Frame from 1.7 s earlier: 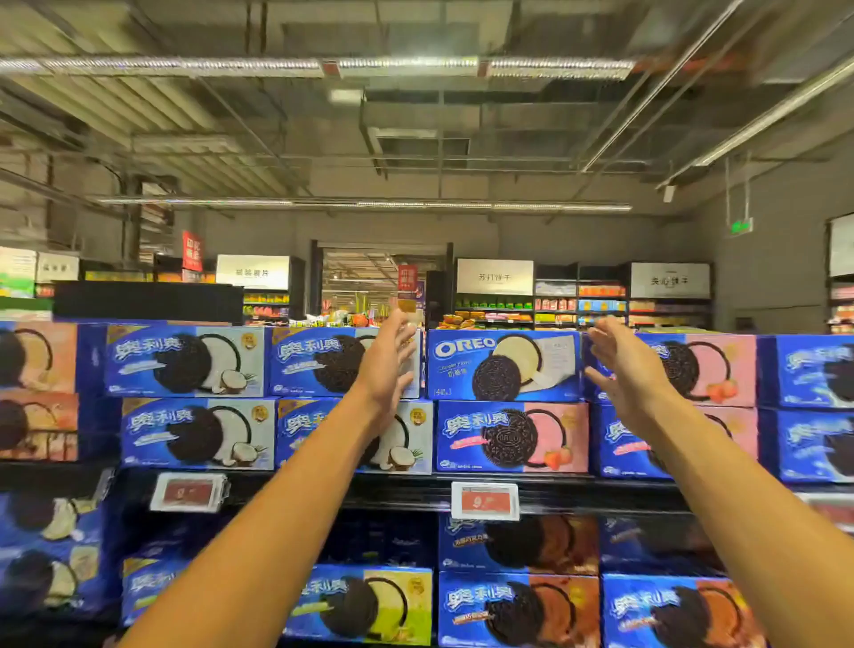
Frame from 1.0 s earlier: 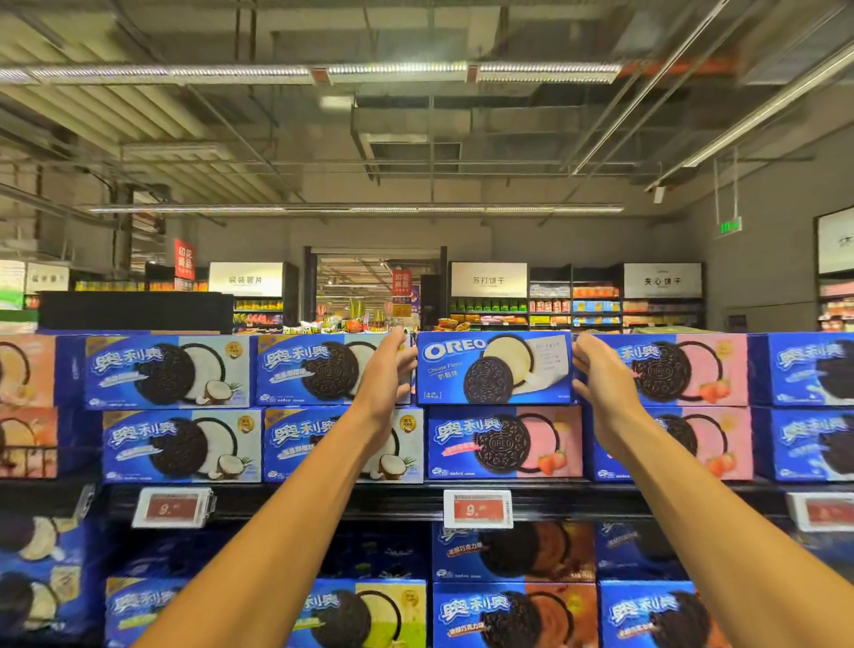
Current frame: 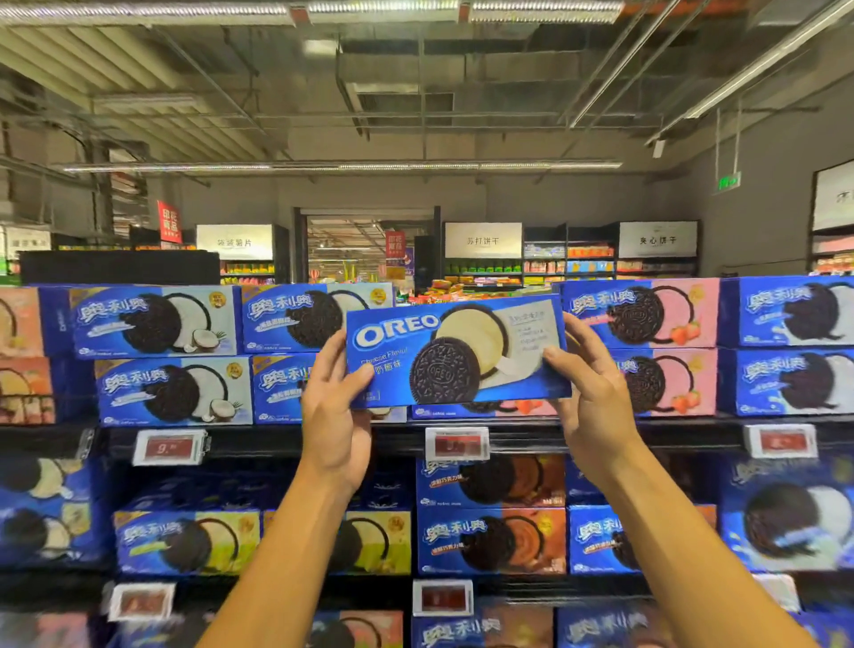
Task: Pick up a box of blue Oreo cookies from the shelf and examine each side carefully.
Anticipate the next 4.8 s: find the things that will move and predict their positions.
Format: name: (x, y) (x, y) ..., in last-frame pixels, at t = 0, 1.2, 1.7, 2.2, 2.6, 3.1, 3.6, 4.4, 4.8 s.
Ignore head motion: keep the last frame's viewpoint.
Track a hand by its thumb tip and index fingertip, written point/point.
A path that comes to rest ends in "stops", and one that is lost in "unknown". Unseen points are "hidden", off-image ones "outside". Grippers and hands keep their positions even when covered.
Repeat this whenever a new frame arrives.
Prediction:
blue cheese-flavor Oreo box: (458, 354) (444, 576) (452, 598) (447, 615) (436, 622) (462, 646) outside outside outside
left hand: (367, 373)/(350, 337) (336, 616)/(324, 554) (331, 607)/(351, 561) (385, 637)/(398, 584) (358, 646)/(372, 593) outside/(418, 601) outside/(508, 621) outside/(537, 644) outside
right hand: (546, 357)/(550, 322) (546, 568)/(540, 537) (540, 614)/(526, 585) outside/(485, 632) outside/(484, 640) outside outside outside outside/(711, 613)

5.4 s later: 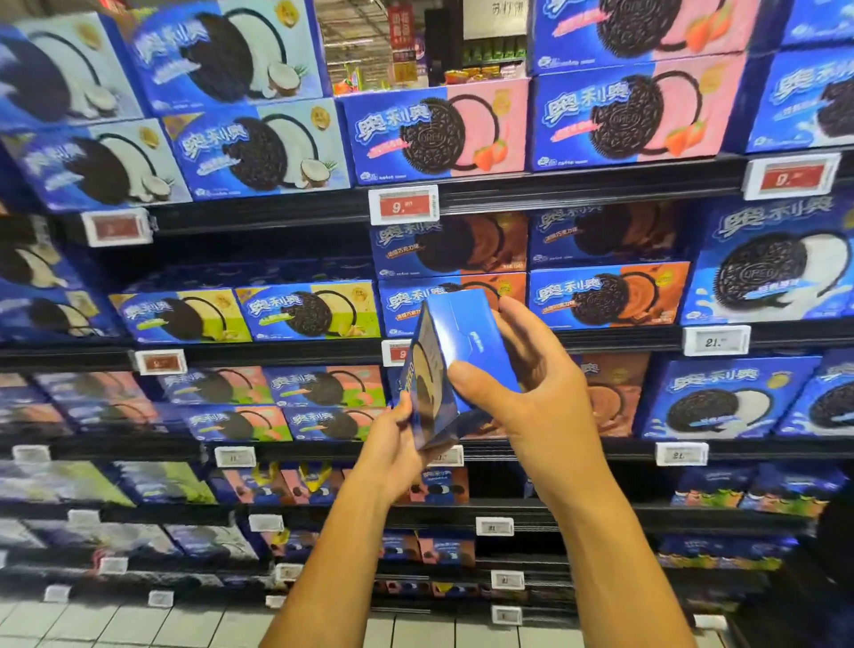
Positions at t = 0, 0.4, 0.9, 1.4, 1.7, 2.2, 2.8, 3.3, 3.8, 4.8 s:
blue cheese-flavor Oreo box: (458, 367) (418, 365) (376, 341) (381, 323) (381, 329) (387, 308) (389, 311) (399, 314) (415, 317) (413, 317)
left hand: (408, 396)/(435, 389) (374, 391)/(402, 387) (290, 349)/(293, 332) (288, 361)/(264, 304) (288, 353)/(265, 303) (268, 297)/(299, 306) (253, 302)/(295, 304) (276, 321)/(296, 290) (289, 329)/(296, 277) (298, 320)/(313, 283)
right hand: (450, 376)/(492, 301) (402, 369)/(430, 302) (469, 363)/(470, 321) (459, 360)/(462, 314) (461, 354)/(464, 317) (502, 300)/(484, 286) (497, 300)/(482, 280) (512, 307)/(487, 286) (518, 328)/(500, 284) (521, 309)/(496, 286)

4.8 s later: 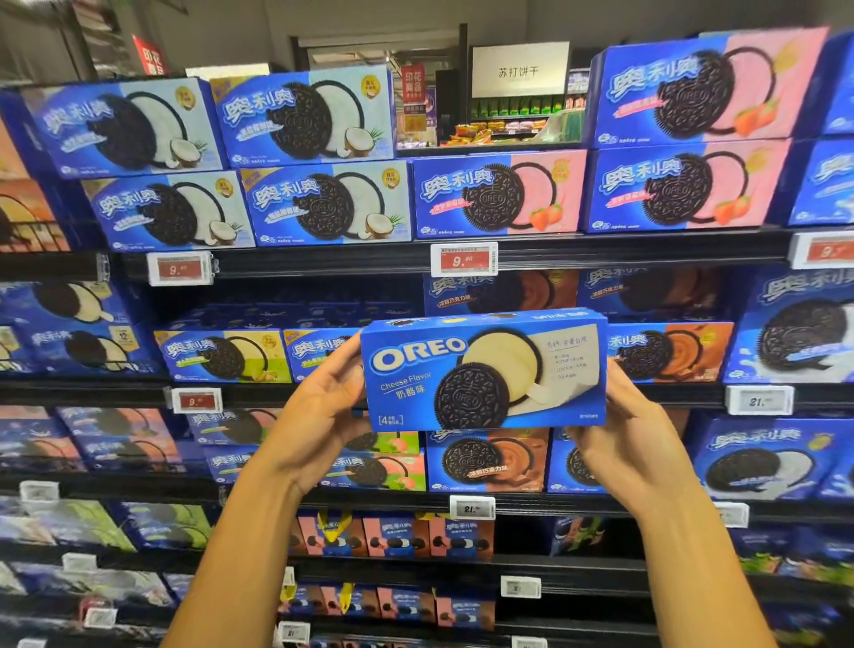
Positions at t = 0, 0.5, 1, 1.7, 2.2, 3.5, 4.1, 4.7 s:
blue cheese-flavor Oreo box: (484, 371) (504, 359) (474, 353) (452, 368) (447, 368) (443, 353) (438, 350) (433, 344)
left hand: (373, 371)/(383, 334) (375, 355)/(381, 337) (450, 329)/(483, 331) (352, 355)/(407, 342) (332, 365)/(375, 355) (340, 341)/(350, 325) (333, 336)/(355, 321) (320, 327)/(340, 308)
right hand: (594, 368)/(563, 343) (605, 363)/(563, 354) (493, 369)/(481, 330) (547, 356)/(535, 331) (548, 349)/(533, 325) (539, 341)/(538, 305) (539, 338)/(536, 306) (548, 324)/(522, 307)

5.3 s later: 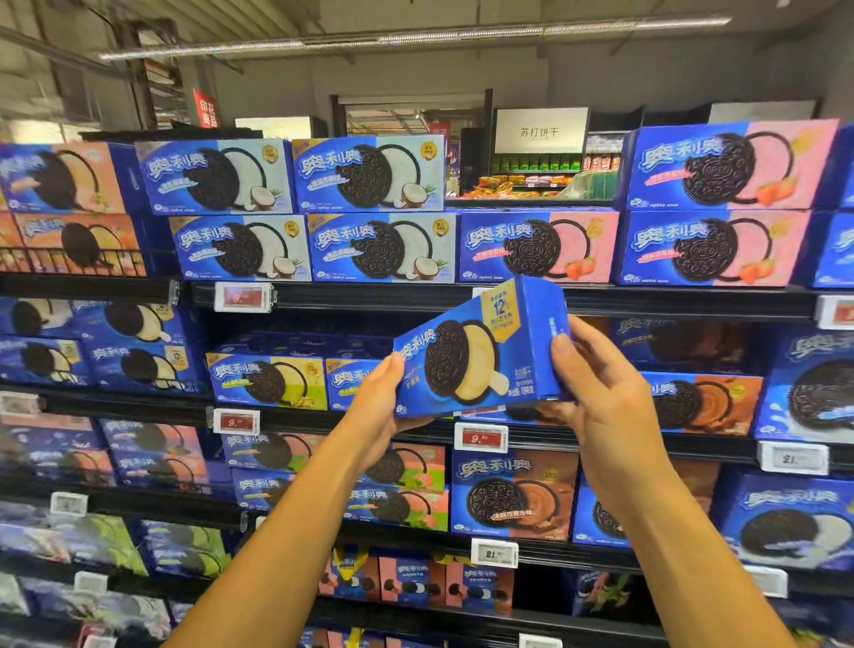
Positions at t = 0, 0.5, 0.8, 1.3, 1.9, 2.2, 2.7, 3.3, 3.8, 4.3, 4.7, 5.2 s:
blue cheese-flavor Oreo box: (480, 350) (480, 351) (500, 340) (504, 345) (506, 316) (439, 320) (458, 335) (477, 350) (505, 349) (515, 359) (508, 359) (518, 364)
left hand: (398, 355)/(425, 357) (417, 357)/(450, 362) (405, 337)/(425, 339) (412, 319)/(413, 313) (505, 305)/(506, 305) (430, 317)/(466, 310) unknown
right hand: (558, 347)/(544, 317) (509, 354)/(518, 313) (598, 332)/(566, 309) (607, 351)/(571, 330) (542, 323)/(527, 291) (498, 343)/(467, 306) (537, 337)/(536, 310) (594, 341)/(572, 313) (620, 313)/(572, 314) (611, 322)/(580, 330) (615, 335)/(582, 342) (628, 348)/(607, 338)

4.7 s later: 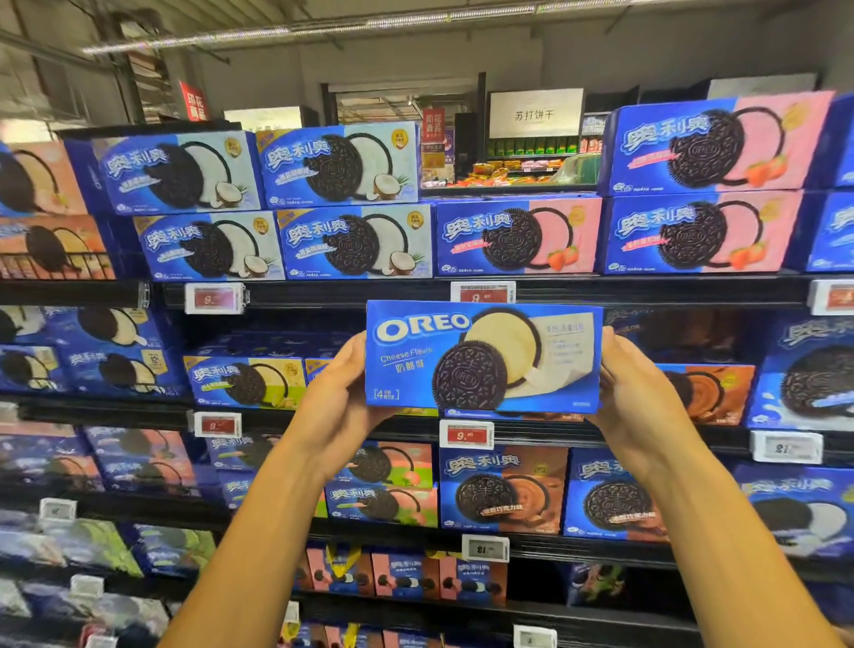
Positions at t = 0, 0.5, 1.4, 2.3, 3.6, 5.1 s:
blue cheese-flavor Oreo box: (483, 358) (492, 364) (537, 393) (541, 421) (477, 428) (429, 451)
left hand: (370, 344)/(396, 331) (376, 363)/(388, 327) (420, 377)/(444, 359) (545, 421)/(547, 394) (357, 428)/(376, 404) (321, 450)/(333, 420)
right hand: (595, 330)/(562, 337) (607, 344)/(585, 334) (668, 391)/(625, 370) (650, 411)/(554, 424) (598, 442)/(573, 408) (530, 485)/(506, 466)

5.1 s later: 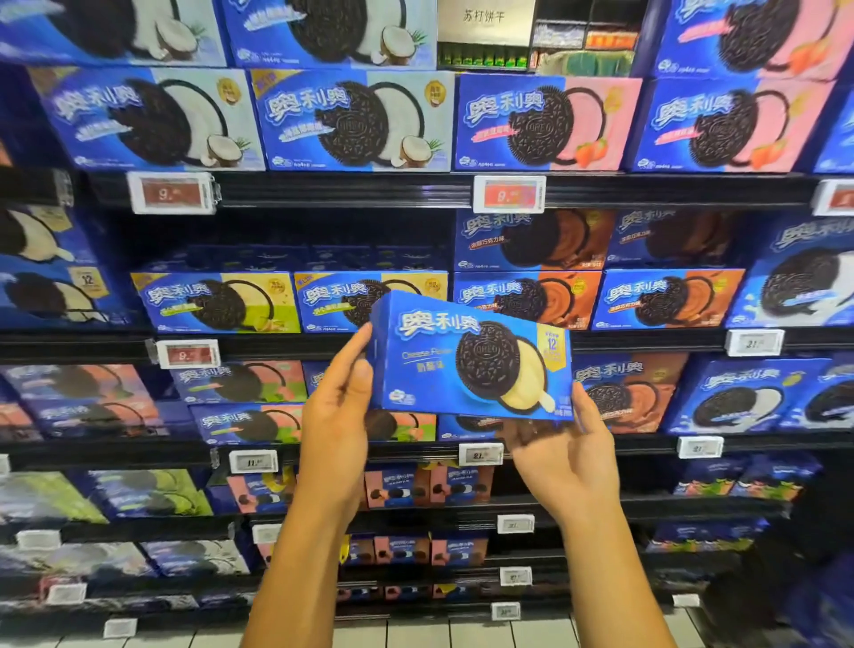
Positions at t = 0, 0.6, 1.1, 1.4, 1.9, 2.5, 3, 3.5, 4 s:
blue cheese-flavor Oreo box: (472, 358) (474, 336) (494, 337) (469, 321) (506, 322) (570, 315) (561, 293) (569, 287) (578, 277)
left hand: (365, 361)/(374, 327) (356, 358)/(364, 337) (495, 340)/(490, 314) (459, 323)/(480, 310) (416, 313)/(480, 299) (449, 315)/(485, 300) (433, 321)/(442, 274) (436, 283)/(434, 249) (451, 245)/(477, 245)
right hand: (565, 386)/(535, 371) (586, 358)/(543, 337) (529, 357)/(498, 328) (550, 350)/(519, 321) (634, 338)/(604, 312) (700, 338)/(675, 302) (675, 326)/(663, 280) (703, 309)/(677, 274) (701, 256)/(656, 265)

